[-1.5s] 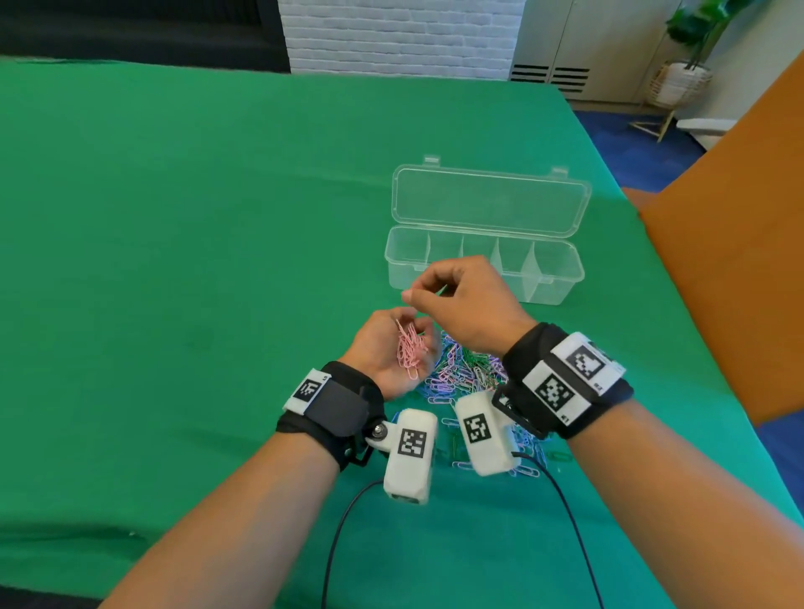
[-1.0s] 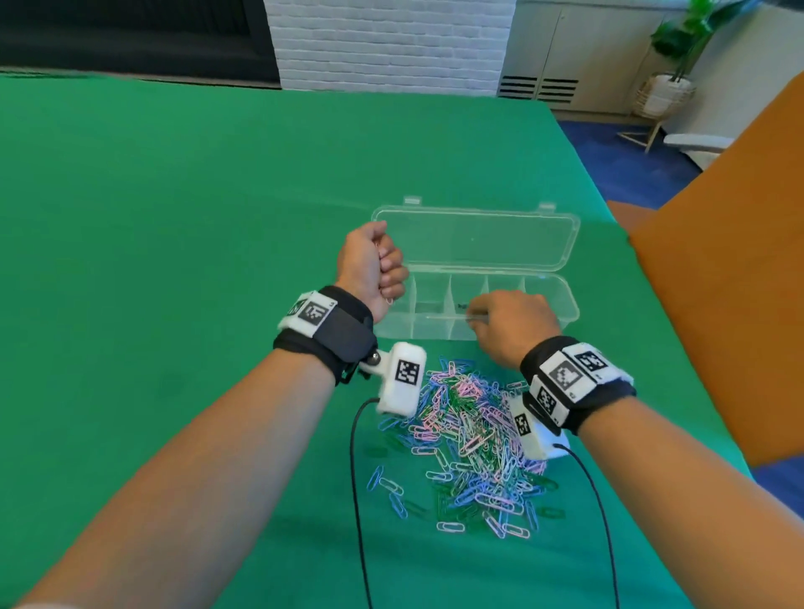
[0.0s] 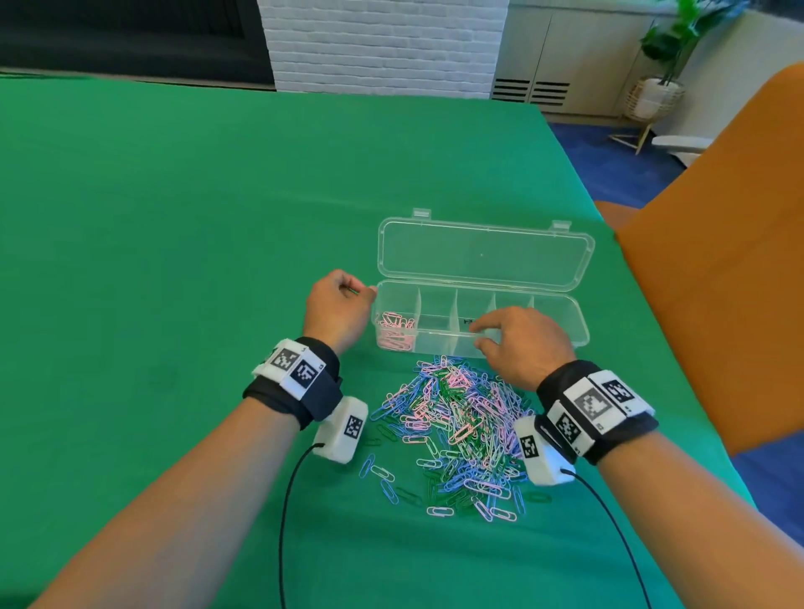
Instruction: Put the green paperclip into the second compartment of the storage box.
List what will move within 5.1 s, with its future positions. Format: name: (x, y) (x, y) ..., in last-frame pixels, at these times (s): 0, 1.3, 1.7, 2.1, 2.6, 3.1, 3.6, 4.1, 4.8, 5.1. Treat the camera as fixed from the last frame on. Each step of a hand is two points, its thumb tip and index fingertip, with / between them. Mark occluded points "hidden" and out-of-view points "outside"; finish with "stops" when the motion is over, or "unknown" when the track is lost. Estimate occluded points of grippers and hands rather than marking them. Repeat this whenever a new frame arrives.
pile of mixed-color paperclips: (461, 431) (475, 499) (391, 520) stops
left hand: (374, 288)/(365, 297) (446, 436)/(452, 404) (431, 462)/(441, 439) (419, 456)/(425, 431) (431, 411)/(436, 394) (429, 358)/(436, 375) (378, 366)/(370, 361) (375, 339)/(366, 361) (361, 432)/(358, 423) (387, 436)/(373, 424)
right hand: (474, 334)/(469, 324) (460, 419)/(448, 394) (496, 442)/(472, 427) (456, 451)/(464, 430) (463, 392)/(461, 397) (461, 370)/(462, 372) (440, 375)/(445, 380) (408, 404)/(421, 403) (420, 414)/(406, 413) (376, 399)/(395, 395)

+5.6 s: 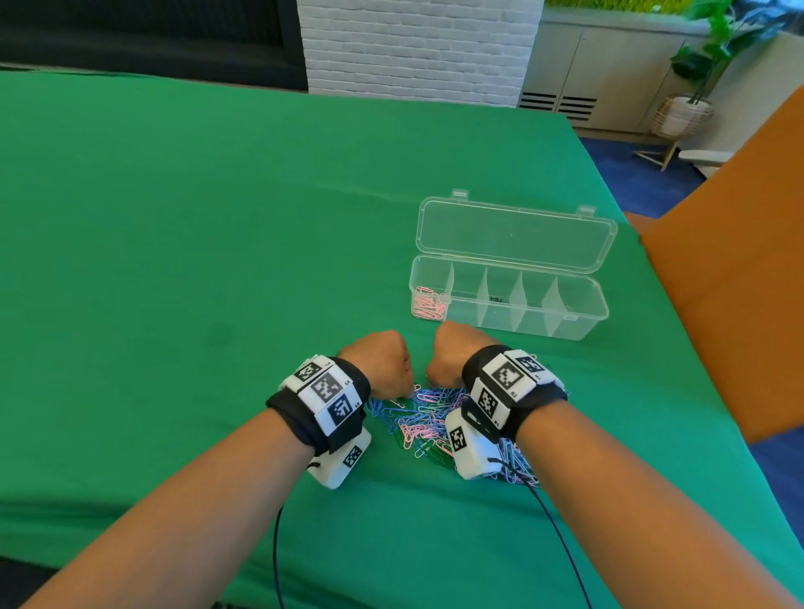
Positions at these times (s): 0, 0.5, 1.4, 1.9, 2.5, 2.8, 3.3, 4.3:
bunch of pink paperclips: hidden (402, 355) hidden hidden hidden (409, 377) hidden hidden
left hand: (410, 391)/(406, 387) (413, 350)/(415, 351) (405, 393)/(407, 397) (399, 395)/(395, 401) (413, 369)/(404, 373) (416, 373)/(417, 367) (418, 350)/(418, 354) (414, 363)/(410, 369)
right hand: (438, 373)/(447, 368) (430, 345)/(430, 347) (436, 393)/(437, 397) (438, 396)/(436, 399) (433, 393)/(440, 392) (443, 389)/(442, 393) (438, 390)/(441, 392) (425, 359)/(426, 356)

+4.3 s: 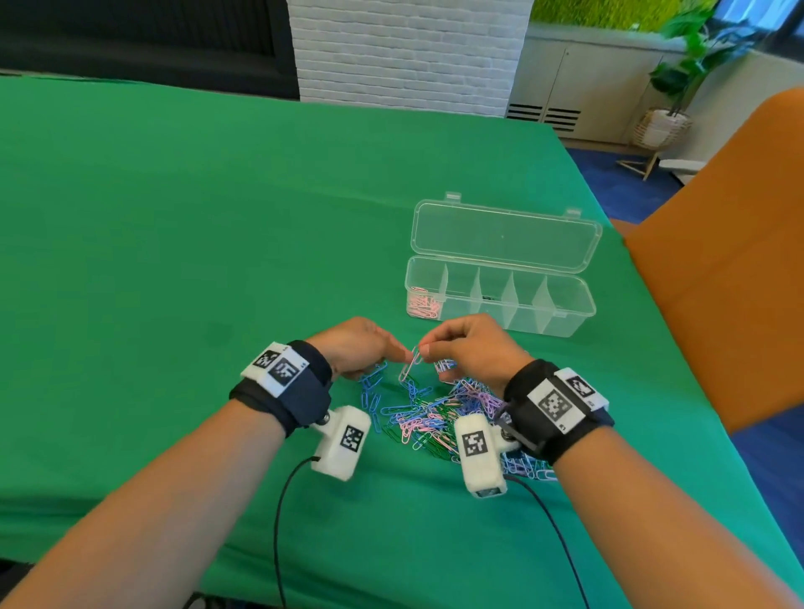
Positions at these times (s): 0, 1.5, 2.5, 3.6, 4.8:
bunch of pink paperclips: hidden hidden (479, 392) (399, 369) hidden
pile of mixed-color paperclips: (442, 417) (442, 417) (442, 417) (466, 410) (465, 455)
left hand: (411, 358)/(407, 364) (432, 392)/(434, 396) (487, 369)/(481, 394) (418, 350)/(415, 358) (428, 415)/(434, 375)
right hand: (422, 353)/(422, 351) (455, 403)/(454, 396) (487, 400)/(488, 404) (454, 425)/(453, 378) (446, 432)/(437, 395)

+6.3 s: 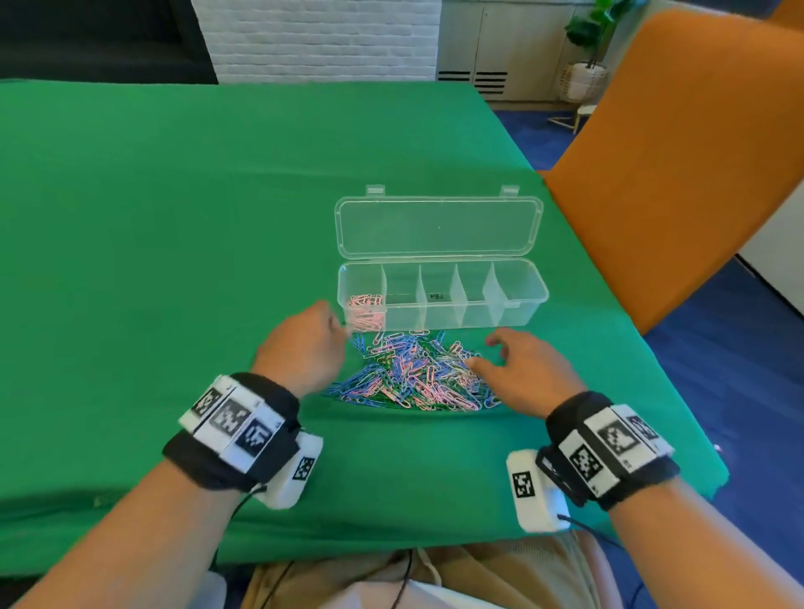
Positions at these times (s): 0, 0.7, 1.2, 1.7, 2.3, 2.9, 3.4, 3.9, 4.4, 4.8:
left hand: (348, 322)/(336, 334) (409, 389)/(409, 384) (416, 445)/(409, 393) (416, 461)/(407, 392) (426, 413)/(421, 398) (387, 363)/(376, 366) (394, 372)/(389, 372) (433, 384)/(427, 383) (431, 373)/(427, 380) (416, 355)/(404, 384)
right hand: (465, 359)/(482, 341) (455, 383)/(454, 391) (433, 426)/(427, 394) (415, 417)/(420, 401) (435, 406)/(434, 414) (429, 400)/(431, 402) (423, 401)/(424, 398) (437, 376)/(439, 387) (440, 364)/(444, 373) (431, 410)/(443, 411)

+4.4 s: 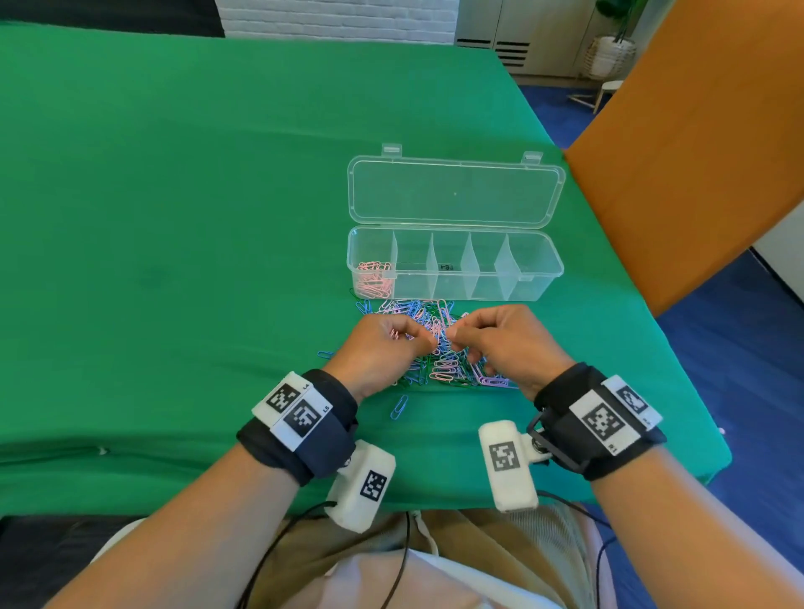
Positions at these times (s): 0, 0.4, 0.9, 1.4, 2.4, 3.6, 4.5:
bunch of pink paperclips: hidden hidden hidden (387, 346) hidden (356, 331) (399, 343)
left hand: (439, 341)/(434, 347) (424, 322)/(410, 351) (427, 324)/(434, 338) (397, 323)/(396, 322) (424, 333)/(402, 344) (367, 313)/(371, 316) (410, 307)/(424, 316)
right hand: (448, 332)/(451, 341) (436, 378)/(448, 379) (447, 332)/(450, 343) (450, 363)/(464, 365) (471, 333)/(464, 332) (416, 347)/(417, 354) (410, 311)/(415, 312)

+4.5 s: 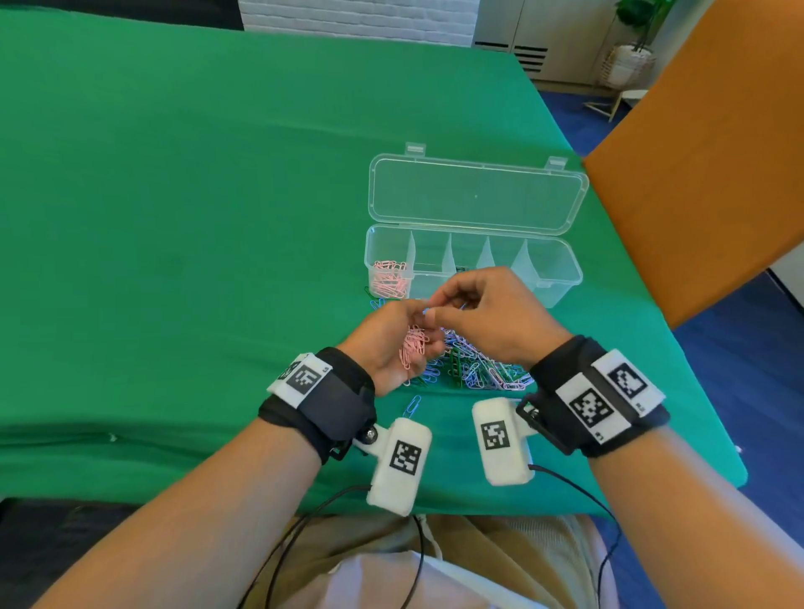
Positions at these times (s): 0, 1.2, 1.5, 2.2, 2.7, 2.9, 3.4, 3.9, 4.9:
bunch of pink paperclips: (413, 344) hidden hidden hidden hidden hidden (396, 320) (383, 284) (393, 265)
left hand: (426, 308)/(441, 318) (409, 351)/(404, 331) (412, 348)/(409, 342) (414, 341)/(408, 339) (425, 313)/(411, 317) (426, 304)/(406, 307) (403, 279)/(422, 313) (392, 263)/(399, 272) (372, 174)/(405, 188)
right hand: (427, 312)/(433, 313) (429, 334)/(435, 338) (442, 331)/(443, 339) (461, 334)/(451, 333) (440, 322)/(440, 328) (436, 312)/(436, 315) (422, 298)/(423, 302) (467, 250)/(456, 278) (485, 259)/(475, 282)

